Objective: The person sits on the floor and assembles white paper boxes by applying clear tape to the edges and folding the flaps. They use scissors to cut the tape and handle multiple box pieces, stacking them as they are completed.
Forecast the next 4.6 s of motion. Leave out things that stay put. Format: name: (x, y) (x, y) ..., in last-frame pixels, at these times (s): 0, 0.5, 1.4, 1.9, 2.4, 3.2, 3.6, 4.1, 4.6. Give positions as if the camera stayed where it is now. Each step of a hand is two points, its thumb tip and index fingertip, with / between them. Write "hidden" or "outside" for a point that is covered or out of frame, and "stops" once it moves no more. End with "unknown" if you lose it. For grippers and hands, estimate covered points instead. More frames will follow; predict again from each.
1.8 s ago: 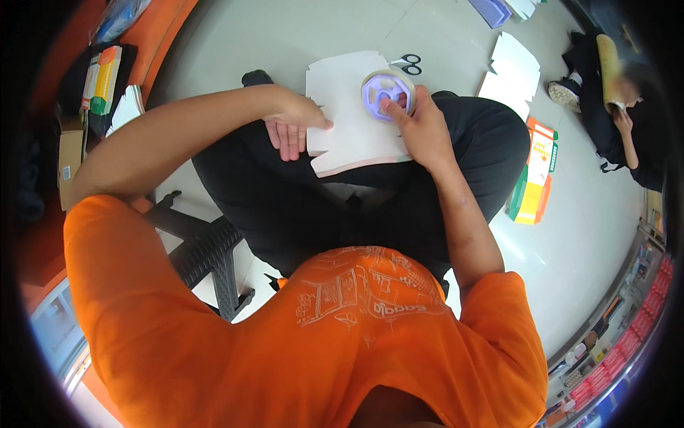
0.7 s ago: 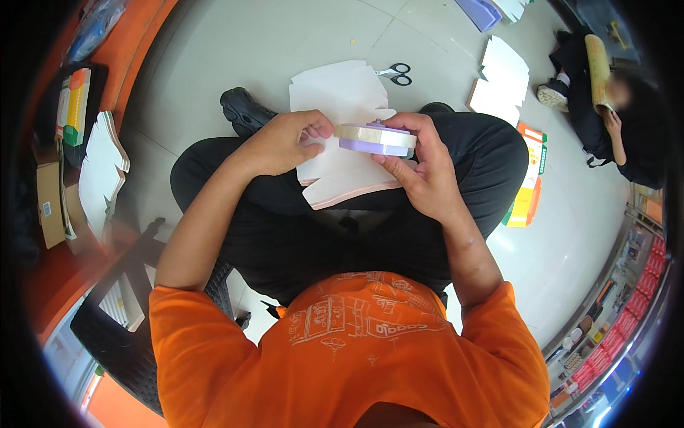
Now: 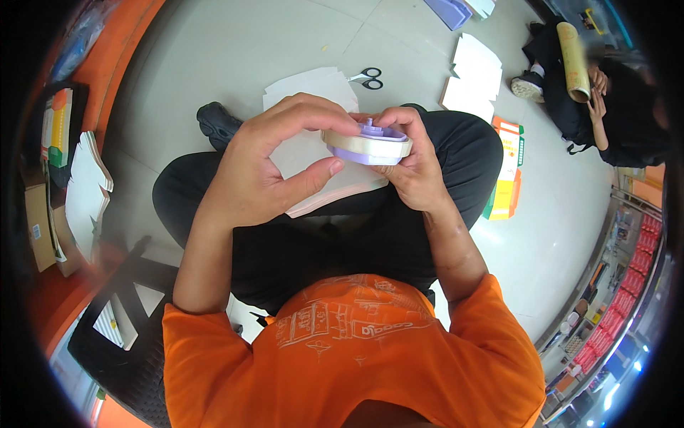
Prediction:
clear tape roll with purple core: (368, 143) (378, 129) (367, 133) (390, 117) (377, 111) (370, 109) (368, 102) (385, 104) (388, 138)
left hand: (332, 166)/(348, 126) (325, 125)/(336, 106) (330, 116)/(329, 109) (370, 147)/(364, 93) (367, 119)/(354, 77) (363, 128)/(348, 73) (331, 92)/(335, 69) (349, 121)/(349, 74) (337, 93)/(345, 111)
right hand: (364, 160)/(374, 121) (379, 148)/(390, 117) (365, 151)/(370, 120) (411, 105)/(373, 98) (405, 106)/(372, 104) (405, 102)/(365, 103) (411, 101)/(374, 100) (425, 106)/(388, 98) (392, 148)/(408, 127)

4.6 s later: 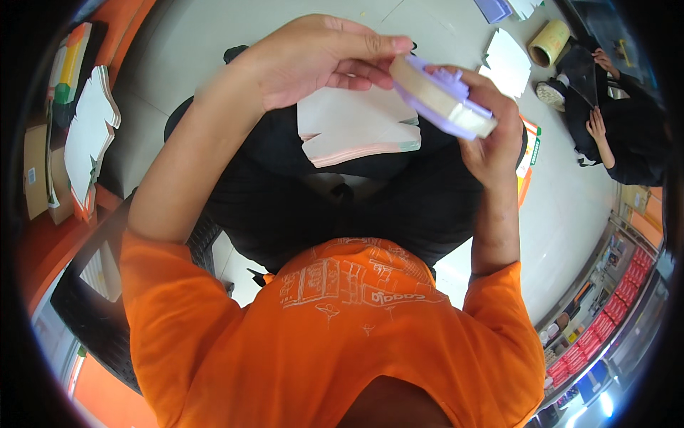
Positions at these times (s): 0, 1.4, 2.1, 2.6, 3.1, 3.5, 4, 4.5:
clear tape roll with purple core: (441, 97) (427, 205) (440, 200) (439, 194) (438, 196) (438, 188) (431, 189) (430, 187)
left hand: (403, 43)/(400, 65) (393, 203)/(395, 172) (410, 203)/(406, 173) (411, 200)/(406, 170) (411, 202)/(405, 173) (414, 194)/(405, 166) (407, 197)/(401, 161) (407, 197)/(398, 161)
right hand: (441, 108)/(463, 91) (444, 200)/(424, 181) (450, 193)/(431, 163) (451, 186)/(431, 157) (447, 183)/(426, 158) (445, 178)/(429, 153) (446, 181)/(422, 154) (444, 178)/(422, 150)

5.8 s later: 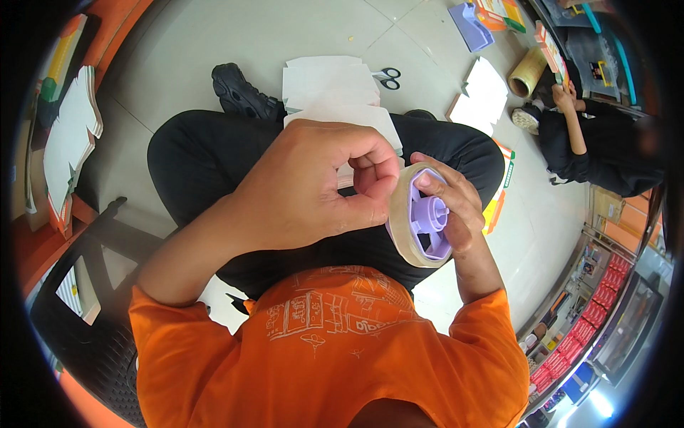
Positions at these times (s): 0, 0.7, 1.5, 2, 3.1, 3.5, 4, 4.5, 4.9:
clear tape roll with purple core: (423, 214) (420, 213) (420, 211) (418, 210) (416, 193) (394, 192) (399, 180) (376, 196) (340, 185)
left hand: (384, 188)/(380, 184) (377, 186)/(378, 180) (373, 191)/(376, 185) (379, 184)/(381, 174) (384, 162)/(383, 149) (362, 155)/(353, 157) (355, 138)/(355, 149) (337, 152)/(329, 157) (286, 171)/(273, 167)
right hand: (436, 202)/(416, 173) (436, 201)/(412, 173) (437, 203)/(414, 170) (436, 199)/(415, 171) (417, 186)/(422, 185) (400, 196)/(424, 200) (392, 191)/(416, 187) (376, 217)/(395, 204) (330, 234)/(357, 190)

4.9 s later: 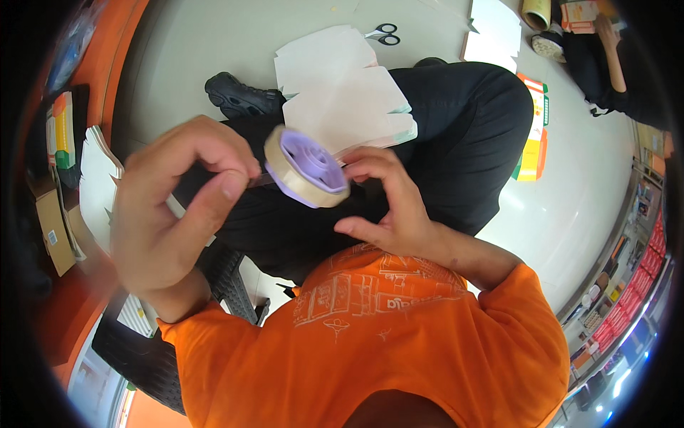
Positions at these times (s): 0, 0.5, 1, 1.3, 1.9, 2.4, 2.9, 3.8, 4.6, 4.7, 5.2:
clear tape roll with purple core: (307, 167) (218, 44) (192, 27) (191, 21) (189, 13) (189, 8) (193, 6) hidden hidden hidden hidden
stack of flat white box blanks: (339, 82) (340, 91) (334, 67) (297, 24) outside outside outside outside (339, 119) (345, 128) (356, 143)
left hand: (241, 170)/(236, 168) (175, 30)/(167, 37) (176, 7)/(182, 11) (188, 3)/(203, 2) (152, 7)/(156, 8) (190, 13)/(191, 12) (188, 15)/(190, 10) outside (282, 5)/outside (294, 12)/outside (324, 16)/(311, 12)
right hand: (345, 212)/(361, 161) (364, 120)/(362, 117) (414, 86)/(406, 71) (428, 29)/(411, 13) outside outside outside outside (389, 175)/(386, 156) (389, 182)/(383, 165) (394, 224)/(384, 208)

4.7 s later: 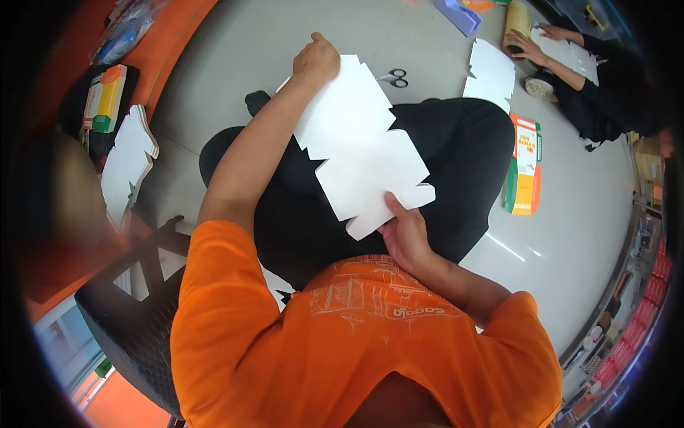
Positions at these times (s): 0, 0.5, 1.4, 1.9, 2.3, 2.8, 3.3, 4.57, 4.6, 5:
clear tape roll with purple core: hidden hidden (353, 53) (326, 53) (352, 133) (324, 118) (358, 92) (356, 83) (357, 88) (377, 91)
stack of flat white box blanks: (356, 144) (365, 157) (358, 151) (360, 150) (364, 153) stops
left hand: (323, 51)/(309, 37) (347, 57)/(336, 53) (331, 32)/(328, 25) (303, 15)/(291, 22) (350, 91)/(339, 96) (332, 63)/(326, 72) (328, 56)/(326, 63) (340, 61)/(337, 59) (339, 63)/(336, 60) (344, 75)/(337, 71)
right hand: (390, 192)/(386, 182) (392, 229)/(385, 219) (361, 70)/(359, 73) stops

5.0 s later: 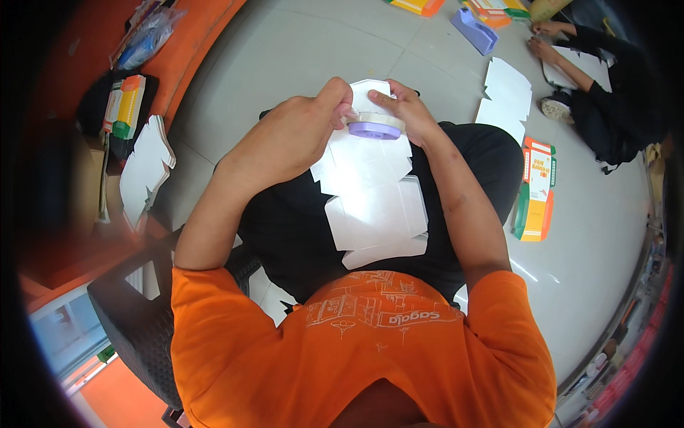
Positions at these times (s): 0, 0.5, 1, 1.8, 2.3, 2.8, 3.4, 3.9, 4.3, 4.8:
clear tape roll with purple core: (375, 126) (343, 155) (349, 163) (335, 139) (324, 127) (325, 128) (324, 130) (328, 128) (330, 129) (334, 123)
stack of flat white box blanks: (370, 179) (369, 179) (368, 179) (361, 178) (357, 172) (355, 171) stops
left hand: (342, 110)/(336, 105) (334, 127)/(326, 121) (334, 123)/(329, 119) (325, 74)/(323, 81) (312, 76)/(312, 79) (309, 79)/(309, 79) (310, 79)/(308, 81) (315, 72)/(306, 77) (314, 74)/(313, 83) (320, 84)/(321, 93)
right hand: (369, 92)/(369, 91) (368, 93)/(374, 87) (370, 94)/(371, 94) (372, 96)/(370, 91) (354, 90)/(355, 81) (349, 96)/(350, 80) (345, 99)/(346, 80) stops

